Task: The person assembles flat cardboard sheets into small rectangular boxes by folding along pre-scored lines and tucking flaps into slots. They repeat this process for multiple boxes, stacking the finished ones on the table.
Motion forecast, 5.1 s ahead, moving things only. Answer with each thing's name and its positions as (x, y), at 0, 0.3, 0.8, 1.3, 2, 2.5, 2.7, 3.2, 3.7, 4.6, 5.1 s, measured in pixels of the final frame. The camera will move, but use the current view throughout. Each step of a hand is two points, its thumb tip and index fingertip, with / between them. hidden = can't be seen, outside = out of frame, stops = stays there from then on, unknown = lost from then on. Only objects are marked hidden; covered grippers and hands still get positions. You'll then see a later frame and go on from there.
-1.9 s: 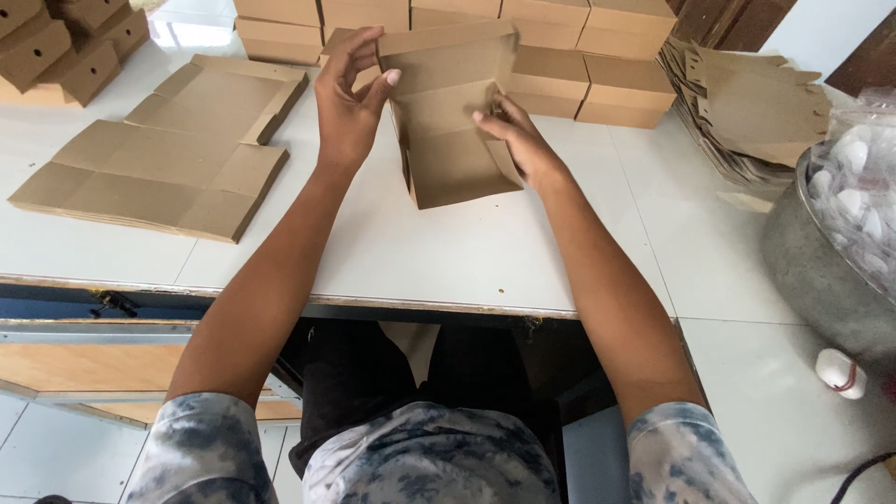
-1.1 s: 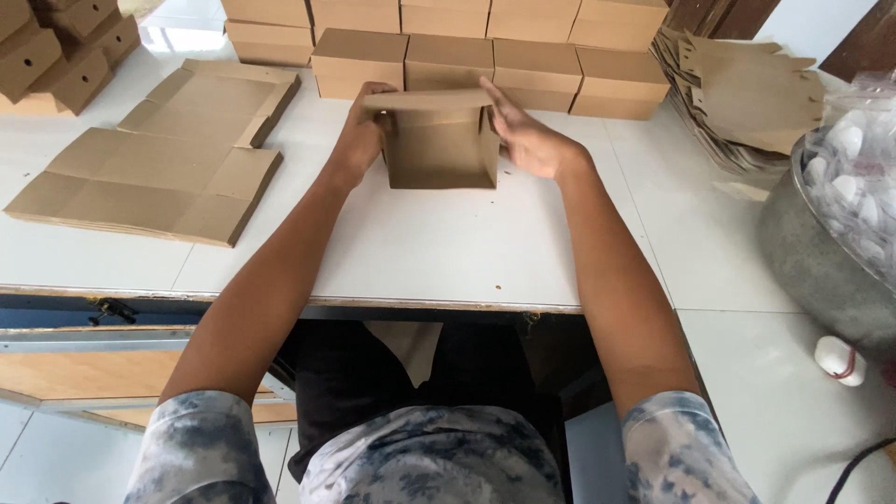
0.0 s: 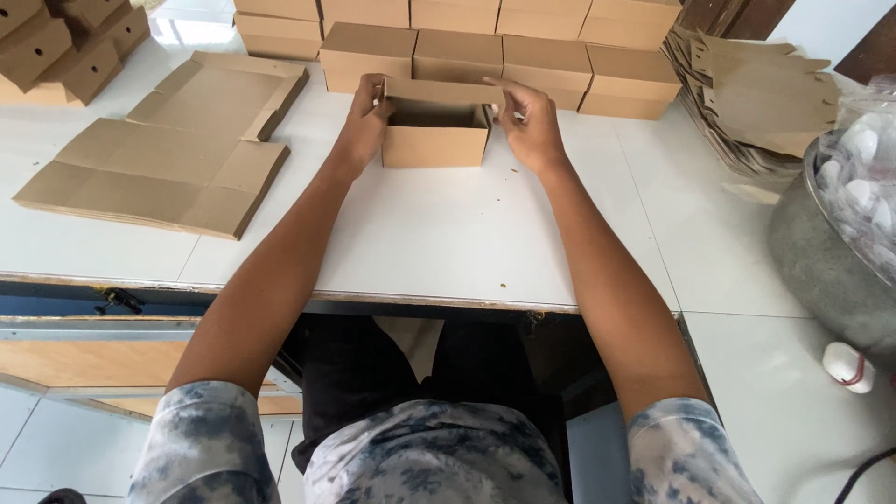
folded cardboard box: (437, 126) (431, 126) (433, 124) (434, 122) (445, 126) (436, 123) (437, 120) (438, 114) (441, 115) (441, 108) (441, 106)
left hand: (386, 103)/(392, 88) (379, 96)/(391, 82) (385, 86)/(402, 81) (368, 74)/(379, 75) (410, 154)/(406, 84) (404, 141)/(395, 89) (407, 142)/(400, 85) (395, 133)/(393, 78) (392, 145)/(385, 81) (389, 118)/(396, 93) (374, 107)/(380, 119)
right hand: (505, 98)/(484, 81) (479, 141)/(463, 82) (474, 120)/(469, 89) (475, 119)/(471, 86) (480, 117)/(479, 84) (487, 134)/(478, 87) (487, 121)/(482, 92) (488, 129)/(481, 96) (489, 132)/(484, 105) (480, 125)/(480, 109) (482, 120)/(478, 103)

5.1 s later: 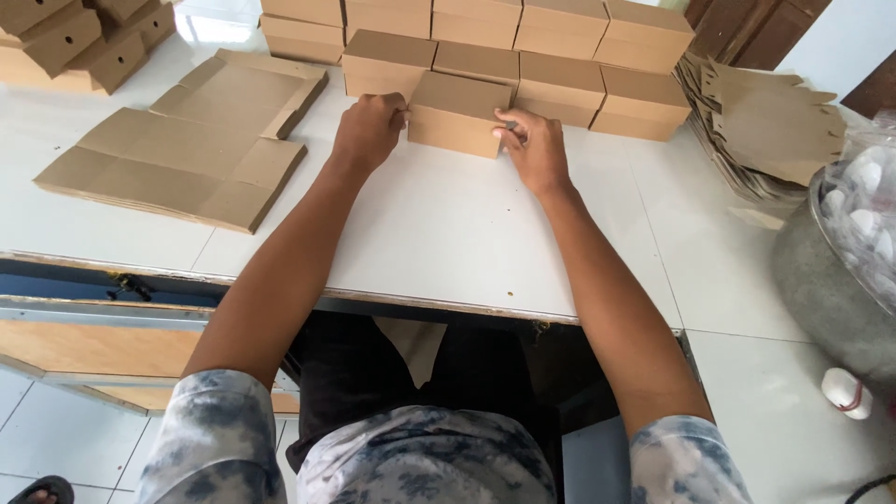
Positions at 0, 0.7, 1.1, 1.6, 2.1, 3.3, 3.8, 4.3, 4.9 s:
folded cardboard box: (458, 115) (457, 114) (441, 117) (426, 120) (428, 121) (404, 128) (338, 95) (271, 30) (283, 35)
stack of flat cardboard sheets: (196, 143) (196, 143) (185, 145) (174, 146) (172, 140) (47, 210) (46, 179) stops
left hand: (392, 113)/(397, 124) (392, 154)/(384, 131) (310, 159)/(312, 135) (312, 149)/(300, 115) (258, 182)/(253, 158) (130, 244)/(140, 251) (327, 151)/(310, 58) (255, 61)/(234, 23) (266, 66)/(250, 44)
right hand: (498, 131)/(494, 114) (499, 132)/(496, 112) (485, 134)/(480, 115) (478, 138)/(473, 118) (479, 139)/(475, 120) (456, 143)/(452, 123) (392, 118)/(388, 93) (330, 62)/(306, 39) (383, 110)/(372, 109)

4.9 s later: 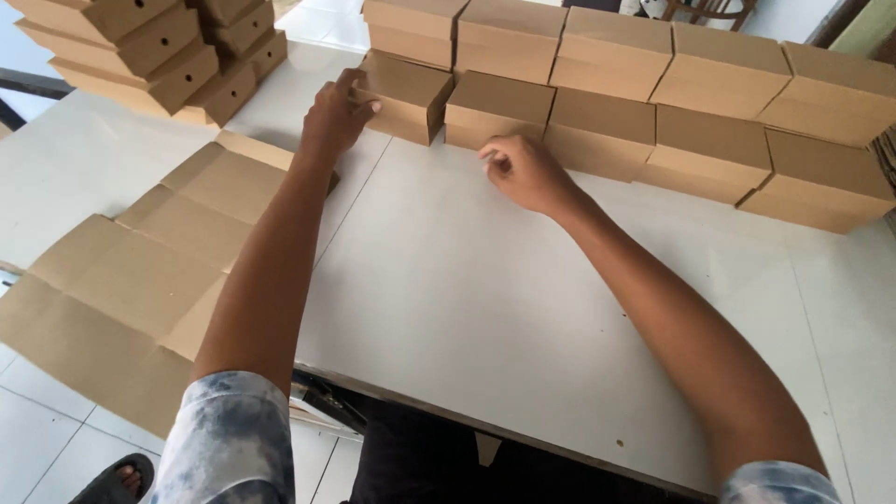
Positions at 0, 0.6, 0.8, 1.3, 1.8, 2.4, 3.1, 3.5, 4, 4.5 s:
folded cardboard box: (403, 97) (411, 101) (413, 93) (484, 259) stops
stack of flat cardboard sheets: (147, 259) (147, 259) (147, 259) (147, 259) (195, 241) (188, 278) (184, 284) (185, 307) (192, 311) (185, 333)
left hand: (377, 105)/(364, 81) (388, 102)/(372, 57) (384, 117)/(380, 72) (160, 395)/(171, 304) (131, 346)/(150, 304) (144, 379)/(158, 307) (133, 367)/(153, 313) (138, 392)/(156, 319) (136, 377)/(157, 311) (134, 375)/(160, 312)
right hand: (493, 165)/(480, 161) (512, 217)/(501, 221) (514, 247)/(498, 238) (525, 312)/(507, 255) (616, 431)/(600, 392) (615, 431)/(600, 394) (612, 432)/(596, 395) (609, 430)/(591, 397) stops

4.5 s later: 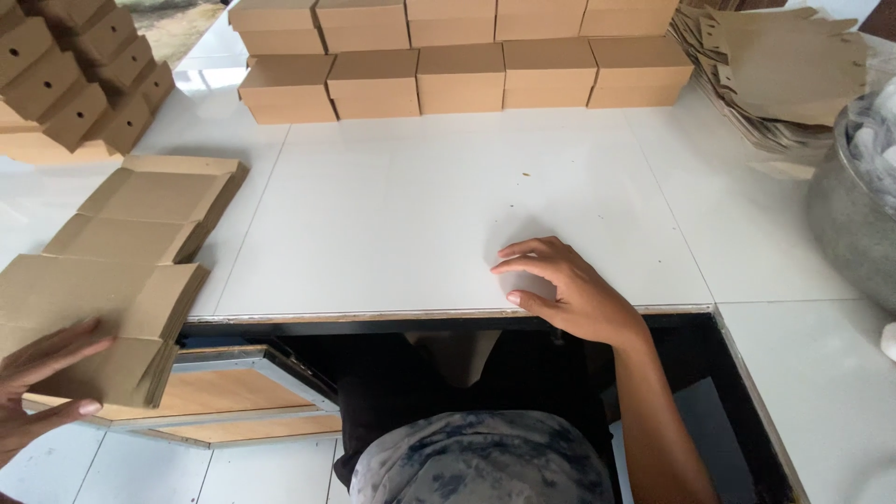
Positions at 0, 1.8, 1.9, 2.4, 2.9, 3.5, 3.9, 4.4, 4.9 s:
scored cardboard sheet: hidden hidden (257, 252) (461, 249) (485, 237) (485, 240) stops
right hand: (512, 297)/(495, 277) (510, 293)/(494, 264) (503, 293)/(497, 245) (575, 291)/(581, 290) (591, 275)/(611, 226) (522, 319)/(536, 257) (474, 356)/(497, 277) (537, 341)/(533, 293) (569, 289)/(580, 267)

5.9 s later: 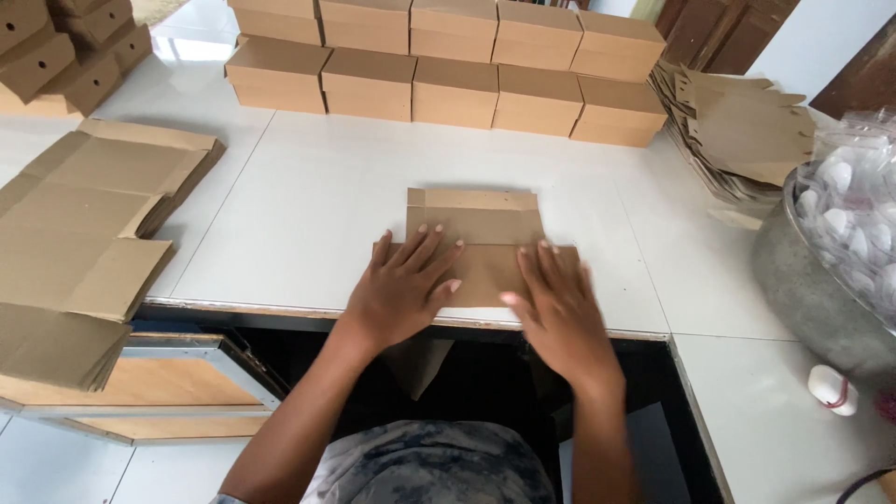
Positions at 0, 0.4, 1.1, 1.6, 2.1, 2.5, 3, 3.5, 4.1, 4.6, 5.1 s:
scored cardboard sheet: (476, 252) (478, 250) (486, 253) (447, 245) (441, 223) (437, 243) (454, 247) (447, 250) stops
left hand: (460, 283)/(460, 254) (451, 279)/(450, 244) (548, 301)/(545, 260) (452, 198)/(461, 169) (414, 176)/(415, 170) (404, 157)/(411, 144) (395, 147)/(409, 147) (415, 163)/(417, 156) (395, 162)/(402, 154) stops
right hand: (497, 299)/(510, 256) (468, 294)/(470, 247) (546, 274)/(549, 246) (472, 292)/(493, 234) (502, 254)/(524, 238) (471, 309)/(459, 241) (492, 342)/(485, 286) (394, 140)/(409, 116) (398, 170)/(412, 157) (388, 176)/(400, 160) (410, 162)/(420, 153)

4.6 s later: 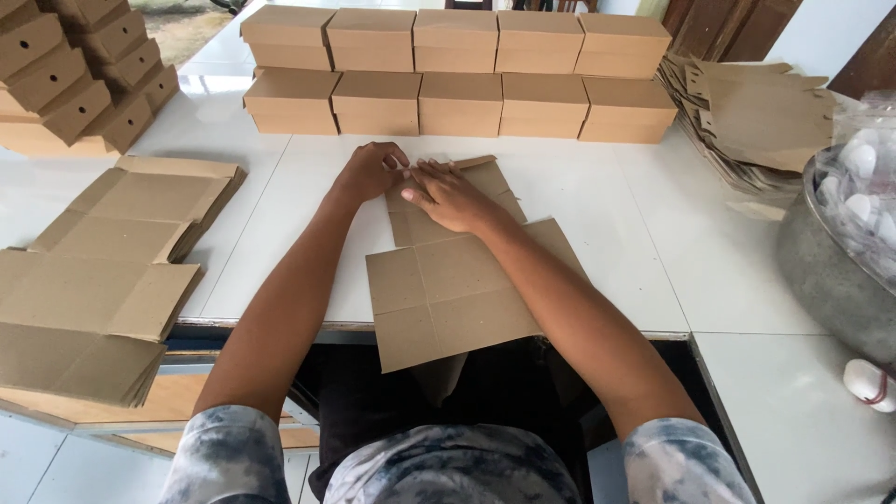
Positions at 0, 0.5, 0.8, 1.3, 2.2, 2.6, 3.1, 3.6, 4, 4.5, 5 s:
scored cardboard sheet: (461, 259) (458, 260) (458, 260) (457, 264) (456, 251) (465, 239) (464, 231) (456, 213) (454, 226) stops
left hand: (398, 177)/(407, 167) (405, 178)/(405, 168) (409, 176)/(403, 169) (404, 177)/(404, 170) (413, 152)/(406, 146) (418, 150)/(411, 136) (419, 142)/(415, 146) (425, 147)/(426, 141) (445, 207)/(440, 168) (456, 194)/(450, 168) (453, 194)/(444, 164)
right hand: (396, 188)/(409, 172) (418, 173)/(428, 163) (432, 172)/(448, 158) (412, 184)/(426, 169) (470, 149)/(467, 134) (481, 129)/(480, 122) (490, 126)/(483, 104) (493, 138)/(488, 133) (498, 191)/(476, 182) (470, 191)/(448, 182) (443, 184)/(452, 155)

